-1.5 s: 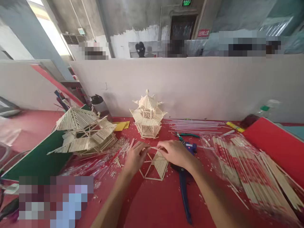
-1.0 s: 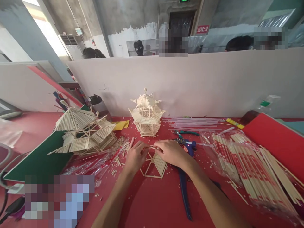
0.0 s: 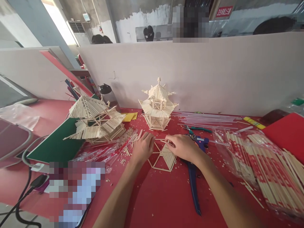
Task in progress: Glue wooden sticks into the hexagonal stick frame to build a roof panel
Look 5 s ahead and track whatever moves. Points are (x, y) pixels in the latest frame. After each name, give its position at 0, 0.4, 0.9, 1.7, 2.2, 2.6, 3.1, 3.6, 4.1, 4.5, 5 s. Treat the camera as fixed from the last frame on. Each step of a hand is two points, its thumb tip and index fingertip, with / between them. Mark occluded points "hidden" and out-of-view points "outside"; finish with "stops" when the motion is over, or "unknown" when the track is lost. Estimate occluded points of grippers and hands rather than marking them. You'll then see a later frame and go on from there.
thin wooden stick: (159, 139) (159, 139) (161, 140) (163, 139) (162, 141) (161, 140) (162, 139) (161, 139) (163, 140) (162, 152) (161, 156)
left hand: (153, 138)/(154, 141) (150, 141)/(157, 137) (159, 142)/(160, 142) (160, 146)/(161, 147) (160, 143)/(160, 144) (159, 143)/(160, 144) (157, 139)/(158, 140) (157, 139)/(159, 140) (157, 142)/(160, 144) (159, 152)/(162, 154) (157, 160)/(159, 159)
right hand: (168, 143)/(168, 146) (167, 142)/(168, 145) (164, 140)/(163, 141) (168, 142)/(167, 147) (165, 142)/(164, 144) (171, 143)/(165, 144) (169, 138)/(167, 141) (169, 137)/(166, 140) (169, 140)/(169, 144) (168, 155)/(165, 156) (171, 157)/(166, 161)

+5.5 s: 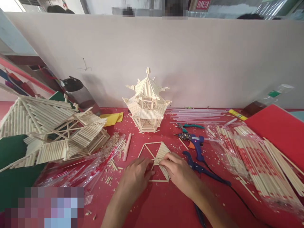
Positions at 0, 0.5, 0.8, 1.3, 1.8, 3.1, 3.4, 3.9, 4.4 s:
pink marking pen: (127, 147) (127, 147) (127, 147) (127, 147) (127, 147) (127, 144) (128, 142) (129, 141) (132, 140)
left hand: (149, 171)/(152, 168) (150, 167)/(153, 167) (151, 165)/(152, 169) (149, 166)/(152, 169) (150, 166)/(153, 167) (126, 152)/(124, 150) (119, 153)/(122, 152) (127, 151)/(126, 152) (129, 148)/(130, 149)

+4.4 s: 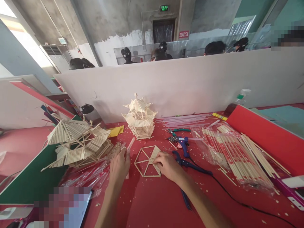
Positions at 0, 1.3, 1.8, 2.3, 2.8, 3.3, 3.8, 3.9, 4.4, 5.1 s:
pink marking pen: (130, 146) (138, 158) (126, 163) (114, 167) (135, 164) (135, 169) (144, 170) stops
left hand: (127, 151)/(129, 153) (138, 157)/(140, 157) unknown

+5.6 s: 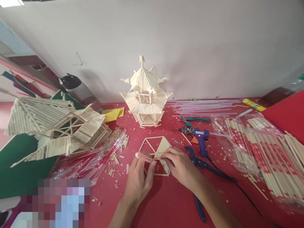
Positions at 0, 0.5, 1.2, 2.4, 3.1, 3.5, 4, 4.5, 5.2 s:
pink marking pen: (144, 158) (131, 142) stops
left hand: (152, 161)/(154, 163) (130, 147)/(129, 151) (130, 168)/(131, 165) (124, 150)/(127, 147) (125, 149)/(127, 146) (126, 146)/(128, 144) (122, 148)/(122, 148) (126, 148)/(125, 150) (133, 138)/(131, 140)

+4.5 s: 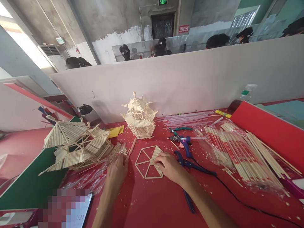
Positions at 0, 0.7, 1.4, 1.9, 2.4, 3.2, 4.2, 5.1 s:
pink marking pen: (132, 148) (132, 148) (132, 145) (123, 151) (125, 153) (130, 154) stops
left hand: (126, 158)/(125, 161) (132, 149)/(130, 152) (129, 155)/(130, 152) (129, 154)/(130, 154) (130, 155)/(130, 155) (138, 159)/(140, 159) (147, 164)/(150, 167) (147, 163)/(149, 167)
right hand: (158, 162)/(153, 165) (158, 162)/(153, 165) (158, 162)/(153, 165) (158, 162)/(153, 165) (157, 163)/(152, 165) (159, 163)/(153, 165) (159, 162)/(153, 165) (178, 167)/(182, 160)

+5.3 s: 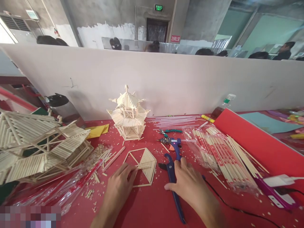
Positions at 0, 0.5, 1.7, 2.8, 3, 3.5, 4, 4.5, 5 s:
thin wooden stick: (142, 167) (136, 165) (132, 147) (134, 148) stops
blue long-handled cutter: (174, 181) (169, 178) (162, 146) (147, 155) stops
left hand: (135, 168)/(136, 171) (128, 166)/(131, 167) (124, 152)/(126, 153) (126, 154)/(129, 156) stops
right hand: (169, 183)/(174, 169) (168, 178)/(164, 173) (160, 136)/(152, 144) (145, 155)/(141, 153) (144, 155)/(141, 156) (144, 154)/(144, 161) (144, 154)/(145, 163) (144, 154)/(144, 161) (144, 154)/(144, 160)

